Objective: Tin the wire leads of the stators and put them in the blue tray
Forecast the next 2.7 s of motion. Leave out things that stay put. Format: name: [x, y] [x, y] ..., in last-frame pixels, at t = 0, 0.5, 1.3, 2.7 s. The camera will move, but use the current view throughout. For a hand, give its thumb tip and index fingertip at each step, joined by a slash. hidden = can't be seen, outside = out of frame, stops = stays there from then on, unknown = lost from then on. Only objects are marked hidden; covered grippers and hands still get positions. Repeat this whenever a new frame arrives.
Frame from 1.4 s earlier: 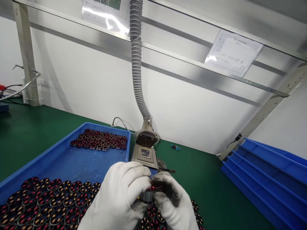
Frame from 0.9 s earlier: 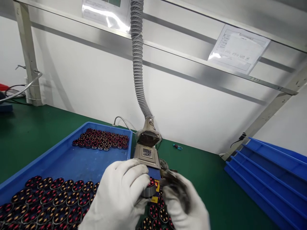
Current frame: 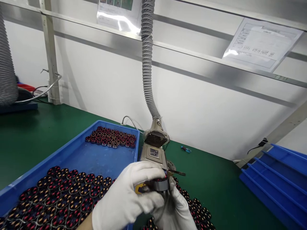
left hand: [154, 191]/[165, 176] [151, 182]/[159, 180] [152, 191]/[164, 174] [145, 176]/[150, 166]
right hand: [170, 182]/[161, 172] [157, 184]/[153, 170] [169, 176]/[154, 174] [156, 184]/[161, 173]

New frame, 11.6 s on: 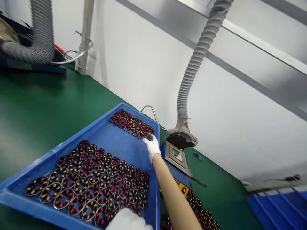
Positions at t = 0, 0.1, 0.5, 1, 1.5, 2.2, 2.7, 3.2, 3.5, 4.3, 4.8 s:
round stator with red windings: hidden hidden outside [241, 218] [233, 228] outside outside outside outside [232, 210] [227, 212]
right hand: [144, 135]/[146, 132] [154, 147]/[157, 141] outside/[159, 229] [243, 225]/[242, 206] [248, 227]/[248, 226] outside outside outside outside [233, 217]/[221, 190] [231, 215]/[219, 188]

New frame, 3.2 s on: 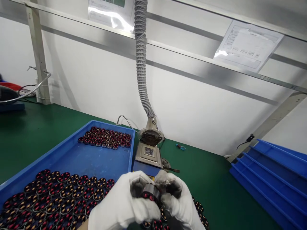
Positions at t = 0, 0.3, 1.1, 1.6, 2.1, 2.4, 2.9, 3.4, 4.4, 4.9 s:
round stator with red windings: [151, 194] [151, 197] [149, 177] [146, 180] [143, 182] [140, 181] [139, 177] [148, 177] [139, 183] [144, 180]
left hand: [157, 205]/[154, 193] [147, 191]/[153, 192] [141, 183]/[153, 176] [137, 179]/[146, 176] [147, 191]/[154, 174] [128, 170]/[135, 166] [130, 177]/[137, 167] [133, 184]/[142, 163] [124, 182]/[132, 177] [128, 182]/[142, 180]
right hand: [162, 199]/[159, 190] [165, 182]/[165, 184] [149, 181]/[151, 166] [146, 180]/[147, 165] [151, 180]/[146, 172] [144, 183]/[138, 169] [142, 181]/[140, 167] [159, 179]/[152, 174] [150, 188]/[141, 168] [145, 185]/[147, 167]

